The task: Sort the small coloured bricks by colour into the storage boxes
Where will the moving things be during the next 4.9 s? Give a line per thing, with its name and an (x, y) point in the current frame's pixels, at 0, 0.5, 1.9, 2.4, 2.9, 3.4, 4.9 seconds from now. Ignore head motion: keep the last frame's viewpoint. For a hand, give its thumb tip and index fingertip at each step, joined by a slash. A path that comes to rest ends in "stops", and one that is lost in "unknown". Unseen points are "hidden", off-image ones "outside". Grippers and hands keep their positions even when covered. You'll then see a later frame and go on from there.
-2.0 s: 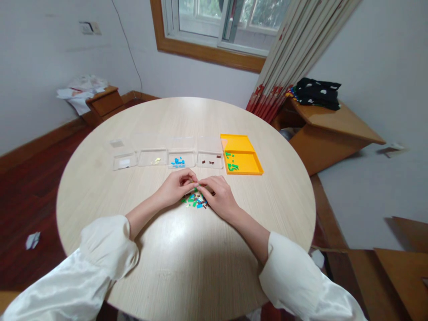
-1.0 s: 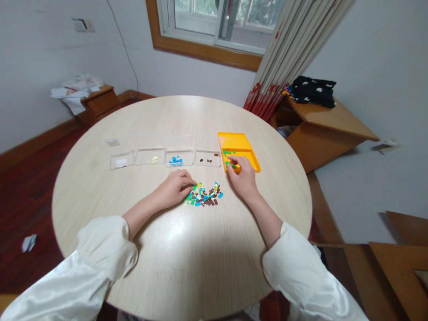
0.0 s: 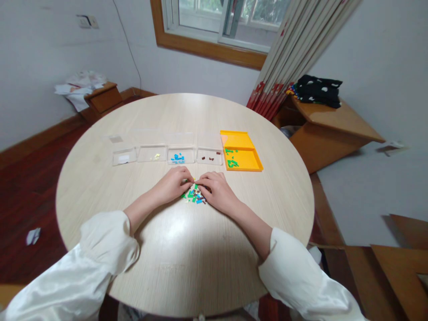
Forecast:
small green brick: (196, 186) (197, 180) (234, 158) hidden hidden hidden hidden
small green brick: hidden hidden hidden (195, 182) (212, 172) (238, 159) hidden
small green brick: hidden hidden hidden hidden (181, 190) (181, 191) (199, 182)
left hand: (190, 183)/(193, 186) (198, 181)/(196, 181) (185, 180)/(187, 184) (202, 183)/(194, 180) (189, 179)/(189, 181) (181, 191)/(186, 193) (202, 185)/(201, 183)
right hand: (198, 187)/(193, 186) (198, 183)/(194, 179) (235, 162)/(233, 160) (196, 185)/(195, 184) (214, 171)/(211, 173) (238, 160)/(236, 156) (201, 182)/(195, 182)

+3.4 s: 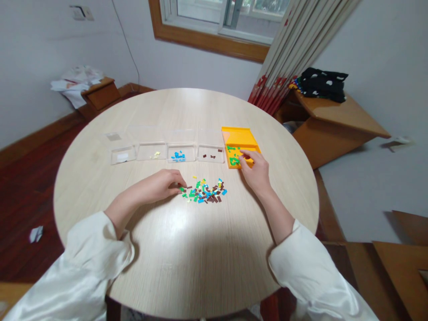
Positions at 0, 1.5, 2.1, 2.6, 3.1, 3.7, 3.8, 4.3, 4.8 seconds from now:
small green brick: (182, 190) (200, 181) (239, 157) hidden hidden hidden hidden hidden hidden
small green brick: hidden hidden (194, 175) (193, 175) (196, 176) (199, 177) (204, 174) (241, 156) hidden
left hand: (182, 190)/(187, 192) (204, 184)/(202, 181) (197, 174)/(195, 174) (193, 173)/(193, 170) (198, 175)/(195, 173) (201, 177)/(197, 175) (196, 172)/(193, 172) (187, 190)/(185, 190) (183, 193)/(184, 195)
right hand: (241, 157)/(238, 153) (203, 181)/(197, 181) (239, 158)/(236, 157) (245, 158)/(242, 156) (202, 178)/(198, 175) (199, 179)/(197, 181) (206, 175)/(204, 176) (242, 157)/(239, 158) (240, 158)/(237, 157)

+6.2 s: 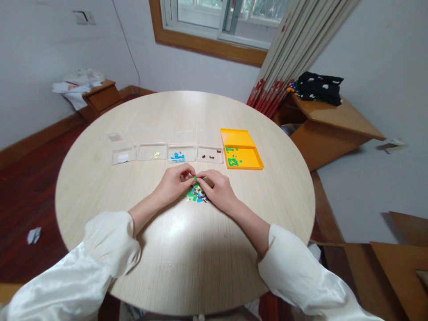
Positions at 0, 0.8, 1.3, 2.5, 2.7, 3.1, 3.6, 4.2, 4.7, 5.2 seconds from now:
small green brick: hidden hidden hidden hidden (194, 184) (197, 178) (202, 175) (238, 156) hidden hidden
left hand: (195, 180)/(195, 179) (196, 179)/(195, 179) (191, 176)/(192, 177) (191, 189)/(192, 193) (192, 183)/(193, 187) (198, 178)/(194, 178) (196, 177)/(196, 179) (193, 182)/(200, 183) (188, 183)/(193, 184) (189, 180)/(192, 181)
right hand: (198, 180)/(194, 179) (199, 179)/(196, 181) (204, 178)/(202, 181) (236, 161)/(234, 163) (231, 162)/(230, 165) (201, 178)/(199, 178) (204, 175)/(201, 177) (240, 157)/(237, 156) (234, 159)/(231, 160) (229, 161)/(226, 163)

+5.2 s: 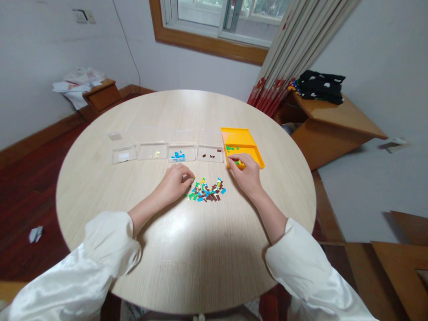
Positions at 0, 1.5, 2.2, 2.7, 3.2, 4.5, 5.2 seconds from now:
small green brick: (195, 179) (237, 156) hidden hidden hidden hidden hidden
small green brick: hidden hidden (196, 178) (198, 178) (233, 156) hidden hidden
small green brick: hidden hidden hidden hidden hidden (199, 176) (214, 166)
left hand: (190, 179)/(193, 180) (192, 184)/(201, 187) (192, 178)/(195, 181) (196, 178)/(196, 179) (194, 185)/(199, 189) (195, 179)/(195, 178) (196, 183)/(192, 185)
right hand: (229, 160)/(227, 162) (237, 158)/(236, 157) (224, 163)/(220, 164) (200, 178)/(196, 179) (234, 157)/(231, 158) (202, 176)/(199, 176) (214, 168)/(213, 168)

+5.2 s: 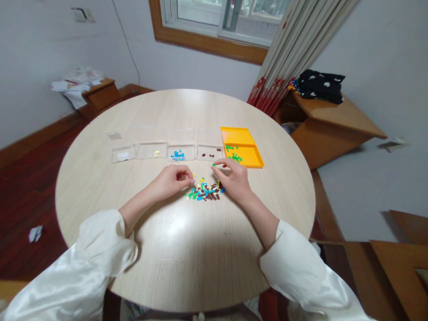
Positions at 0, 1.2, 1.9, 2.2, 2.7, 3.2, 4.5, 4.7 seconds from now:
small green brick: hidden (196, 181) (197, 178) (198, 177) (228, 157) hidden hidden hidden
small green brick: hidden hidden hidden hidden (195, 197) (196, 195) (198, 180) (209, 174)
left hand: (195, 182)/(192, 184) (195, 181)/(193, 183) (197, 182)/(191, 180) (197, 179)/(193, 179) (194, 186)/(194, 190) (196, 197)/(192, 198) (192, 181)/(194, 183) (192, 177)/(193, 179)
right hand: (214, 167)/(213, 167) (212, 169)/(207, 169) (198, 181)/(194, 179) (200, 179)/(193, 178) (231, 159)/(226, 158) (237, 157)/(235, 156) (201, 181)/(196, 182) (211, 175)/(207, 176)

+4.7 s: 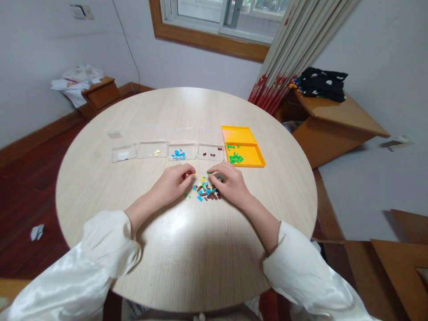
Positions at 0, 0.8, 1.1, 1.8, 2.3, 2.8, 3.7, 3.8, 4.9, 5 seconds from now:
small green brick: (209, 174) (237, 155) hidden hidden hidden hidden hidden hidden hidden hidden
small green brick: hidden hidden hidden hidden hidden (203, 175) (216, 167) (225, 160) hidden hidden
left hand: (192, 176)/(194, 179) (196, 177)/(202, 177) (191, 175)/(195, 178) (191, 178)/(194, 180) (191, 179)/(194, 182) (193, 178)/(194, 180) (195, 180)/(196, 184) (194, 183)/(195, 186) (194, 188)/(196, 191) (194, 188)/(196, 192)
right hand: (211, 174)/(207, 175) (238, 158)/(236, 155) (236, 159)/(234, 156) (226, 163)/(223, 161) (222, 165)/(219, 164) (206, 176)/(201, 176) (219, 167)/(216, 169) (227, 162)/(225, 164) (221, 166)/(217, 166) (220, 167)/(216, 166)

